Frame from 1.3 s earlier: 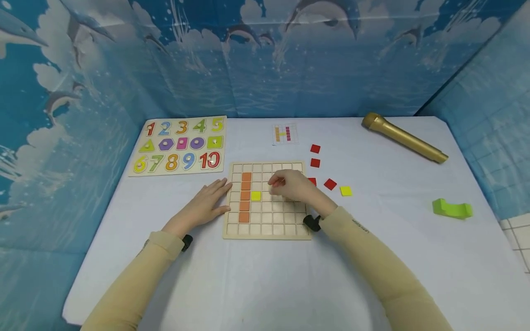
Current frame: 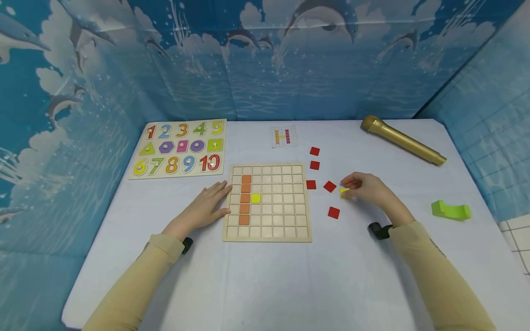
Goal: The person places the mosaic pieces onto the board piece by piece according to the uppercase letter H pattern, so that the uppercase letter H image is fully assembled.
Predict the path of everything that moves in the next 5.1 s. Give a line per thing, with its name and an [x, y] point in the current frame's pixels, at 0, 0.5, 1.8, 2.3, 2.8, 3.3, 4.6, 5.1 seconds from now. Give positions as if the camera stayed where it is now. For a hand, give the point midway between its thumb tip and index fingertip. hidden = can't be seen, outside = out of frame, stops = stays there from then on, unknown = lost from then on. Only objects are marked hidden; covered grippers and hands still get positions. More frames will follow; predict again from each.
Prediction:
yellow square tile: [344, 192] [347, 193] [288, 193] [271, 197] [266, 197] stops
right hand: [349, 190] [351, 194] [296, 192] [279, 194] [274, 195] [275, 197] [341, 182] [338, 185]

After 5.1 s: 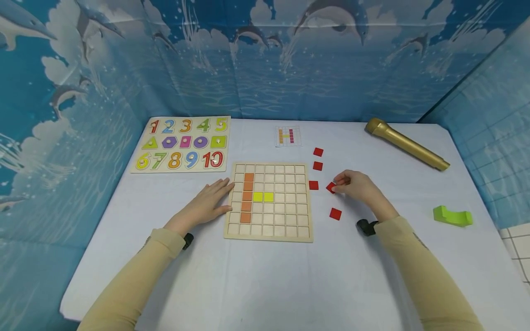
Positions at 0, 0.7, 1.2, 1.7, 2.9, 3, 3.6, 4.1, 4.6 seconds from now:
red square tile: [331, 188] [332, 186] [331, 188] [331, 190] [295, 177] [291, 177] [282, 177] stops
right hand: [342, 186] [341, 188] [339, 189] [340, 190] [304, 176] [301, 176] [291, 176] stops

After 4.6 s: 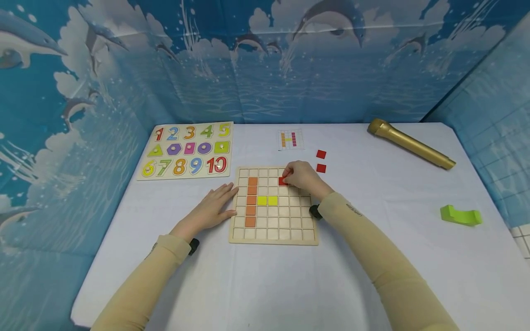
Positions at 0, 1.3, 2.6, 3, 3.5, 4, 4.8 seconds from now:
red square tile: [317, 188] [317, 188] [318, 188] [318, 185] [296, 182] [283, 190] [282, 191]
right hand: [292, 180] [329, 181] [327, 188] [329, 185] [306, 181] [292, 186] [291, 190]

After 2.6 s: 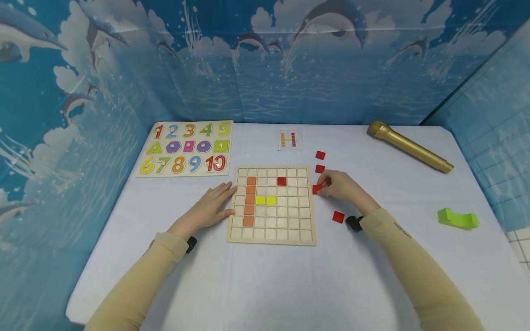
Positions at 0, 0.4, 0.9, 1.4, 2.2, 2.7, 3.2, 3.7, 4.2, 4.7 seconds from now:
red square tile: [317, 188] [317, 186] [295, 183] [282, 190] stops
right hand: [326, 189] [328, 186] [305, 181] [290, 187] [290, 190] [290, 190] [314, 170] [330, 166] [327, 170] [328, 172]

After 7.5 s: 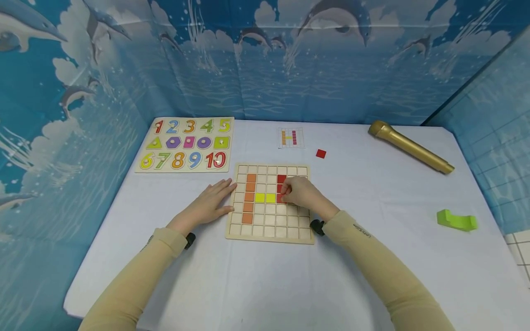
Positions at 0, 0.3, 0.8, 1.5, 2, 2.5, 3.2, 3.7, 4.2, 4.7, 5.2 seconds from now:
red square tile: [337, 216] [337, 216] [337, 216] [336, 216] [337, 215] [337, 215] [331, 214] [294, 205] [282, 208] stops
right hand: [291, 198] [292, 198] [313, 191] [342, 210] [343, 215] [343, 215] [337, 215] [303, 205] [290, 207] stops

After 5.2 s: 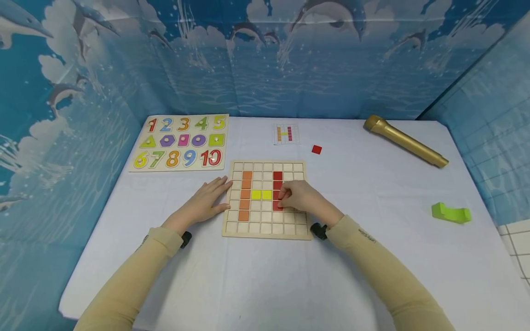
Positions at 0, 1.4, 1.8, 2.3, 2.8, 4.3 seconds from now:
right hand: [288, 202] [326, 149] stops

